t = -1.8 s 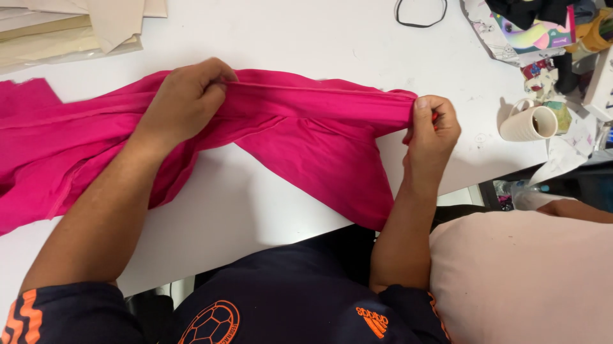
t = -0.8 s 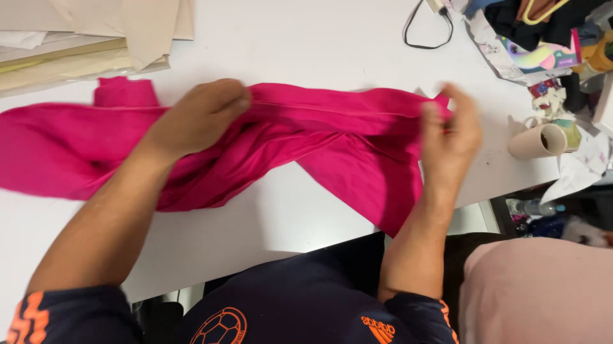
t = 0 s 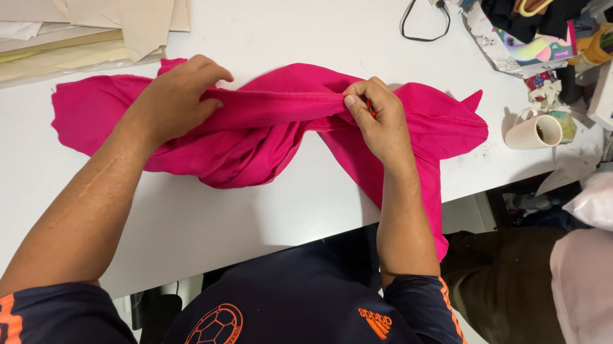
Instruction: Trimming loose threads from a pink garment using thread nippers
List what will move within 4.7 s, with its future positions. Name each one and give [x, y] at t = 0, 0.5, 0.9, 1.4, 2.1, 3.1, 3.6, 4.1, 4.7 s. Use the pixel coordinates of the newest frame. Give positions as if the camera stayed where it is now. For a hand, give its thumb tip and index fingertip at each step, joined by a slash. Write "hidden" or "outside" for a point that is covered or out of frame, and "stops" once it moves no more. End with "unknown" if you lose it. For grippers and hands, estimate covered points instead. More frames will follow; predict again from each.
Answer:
pink garment: [278, 124] [291, 127] [285, 132] [299, 133] [298, 136] [279, 136] stops
red thread nippers: [370, 108] [387, 108] [386, 124] [375, 133] hidden [369, 141] [366, 143] stops
left hand: [207, 101]/[227, 86] [190, 122]/[176, 133] [189, 129]/[199, 130] [182, 108]/[178, 117] [192, 117]/[198, 119] [88, 118]/[100, 120] [99, 136]/[95, 108] [128, 124]/[130, 122] [139, 124]/[134, 119]
right hand: [349, 96]/[346, 105] [368, 97]/[362, 95] [364, 109]/[369, 83] [365, 129]/[369, 130] [353, 144]/[362, 128] [366, 149]/[367, 130] [362, 147]/[369, 135] [362, 148]/[371, 134] [359, 152]/[366, 138]

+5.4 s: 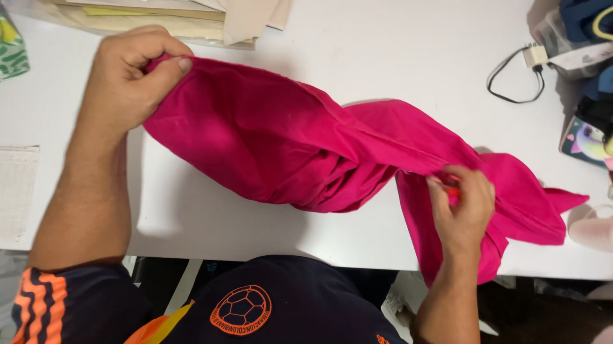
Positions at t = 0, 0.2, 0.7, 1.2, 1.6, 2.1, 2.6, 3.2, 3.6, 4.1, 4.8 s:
pink garment: [350, 153] [347, 141] [382, 144] [397, 150] [351, 137] [411, 165] [406, 160] [404, 158] [407, 157] [404, 157] [391, 166]
red thread nippers: [450, 190] [410, 144] [541, 137] [506, 146] [500, 145] [425, 118] [430, 110] [428, 119] [425, 120] [422, 120] [404, 128]
left hand: [184, 60]/[191, 65] [184, 41]/[192, 52] [223, 66]/[221, 76] [255, 85]/[267, 80] [252, 8]/[244, 10] [344, 84]/[352, 88] [363, 119]/[350, 127] [362, 122]/[377, 112] [365, 124]/[373, 118] [367, 120]/[375, 114] [365, 127]/[372, 125]
right hand: [432, 178]/[443, 172] [411, 146]/[404, 126] [516, 129]/[521, 131] [500, 152]/[493, 141] [479, 143]/[480, 140] [399, 115]/[406, 82] [402, 109]/[409, 88] [401, 116]/[411, 94] [400, 117]/[407, 97] [398, 116]/[406, 94] [384, 130]/[389, 110]

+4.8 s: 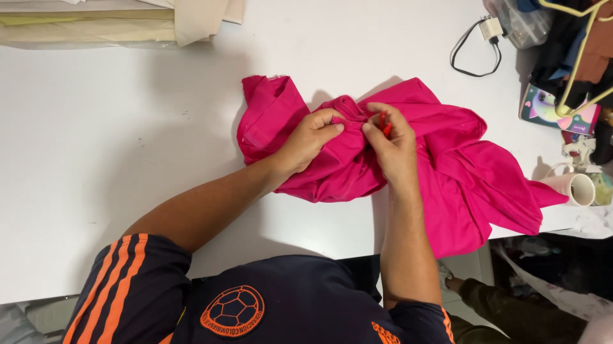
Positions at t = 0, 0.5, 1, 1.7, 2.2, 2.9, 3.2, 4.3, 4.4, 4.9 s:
pink garment: [374, 162] [380, 157] [380, 158] [383, 167] [385, 172] [391, 162] [411, 153] [368, 143] [363, 143] [343, 141]
red thread nippers: [384, 124] [385, 121] [382, 126] [383, 128] [386, 131] [395, 122] [373, 118] [384, 126] [372, 127] [354, 118]
stack of beige paper patterns: [115, 21] [109, 4] [120, 4] [134, 4] outside [156, 1] stops
left hand: [347, 125]/[353, 122] [225, 27]/outside unknown
right hand: [365, 126]/[369, 106] [366, 124]/[368, 108] [363, 128]/[364, 113] [365, 130]/[366, 116] [369, 131]/[370, 116] [374, 117]/[380, 97] [356, 117]/[361, 99] [378, 126]/[380, 113] [367, 127]/[370, 113] [348, 118]/[350, 110]

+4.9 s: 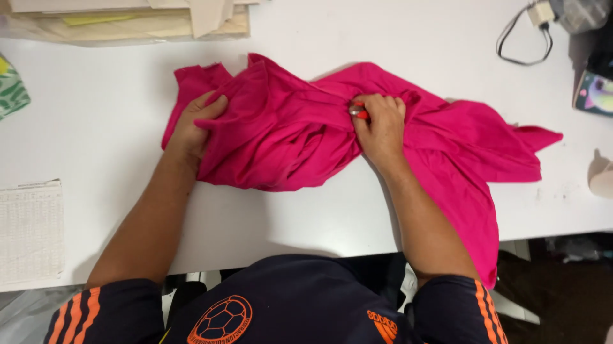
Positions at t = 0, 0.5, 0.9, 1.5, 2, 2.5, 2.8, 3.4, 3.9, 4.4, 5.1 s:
pink garment: [347, 136] [345, 131] [345, 128] [357, 118] [357, 118] [339, 117] [333, 115] [334, 120] [320, 109] [317, 105] [313, 99]
red thread nippers: [359, 111] [358, 113] [356, 109] [403, 87] [429, 72] [276, 67] [275, 62] [271, 88] [275, 76] [248, 88] [242, 95]
left hand: [228, 96]/[228, 96] [224, 95]/[229, 92] [224, 93]/[227, 92] [195, 70]/[196, 68] [202, 55]/[208, 46] [241, 90]/[245, 78] [242, 98]/[238, 81] [230, 87]/[240, 90] [233, 90]/[238, 84] [229, 86]/[234, 78] [229, 80]/[237, 75]
right hand: [354, 112]/[354, 103] [353, 118]/[352, 103] [349, 112]/[350, 96] [392, 89]/[392, 76] [413, 74]/[414, 69] [251, 75]/[257, 67] [254, 67]/[257, 61] [253, 93]/[252, 73] [258, 76]/[263, 71] [237, 94]/[240, 86] [231, 106]/[232, 97]

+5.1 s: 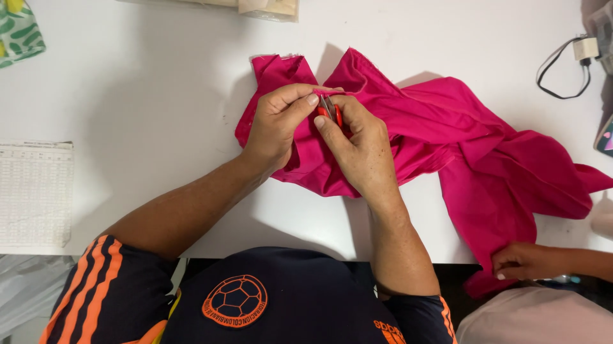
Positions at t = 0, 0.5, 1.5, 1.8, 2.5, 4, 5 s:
pink garment: [417, 141] [427, 145] [429, 146] [428, 146] [426, 149] [432, 152] [432, 152]
red thread nippers: [329, 111] [329, 110] [328, 111] [328, 112] [333, 126] [327, 111] [325, 112]
left hand: [322, 93]/[330, 88] [323, 93]/[333, 86] [322, 95]/[331, 92] [322, 95]/[330, 95] [319, 101]/[330, 96] [314, 90]/[322, 89] [314, 89]/[317, 91]
right hand: [314, 121]/[316, 109] [315, 120]/[318, 109] [316, 121]/[317, 112] [315, 121]/[316, 112] [343, 110]/[324, 107] [320, 119]/[314, 107] [320, 121]/[312, 110]

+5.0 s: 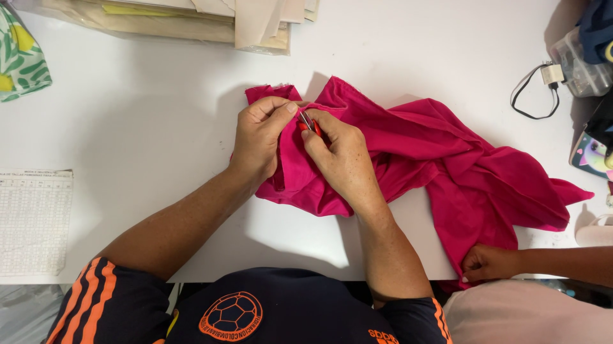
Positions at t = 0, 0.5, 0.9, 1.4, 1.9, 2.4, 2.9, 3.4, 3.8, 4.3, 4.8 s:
right hand: [303, 133]/[295, 123] [302, 134]/[296, 119] [302, 133]/[295, 119] [302, 132]/[295, 120] [301, 131]/[298, 120] [318, 118]/[303, 118] [306, 131]/[299, 120] stops

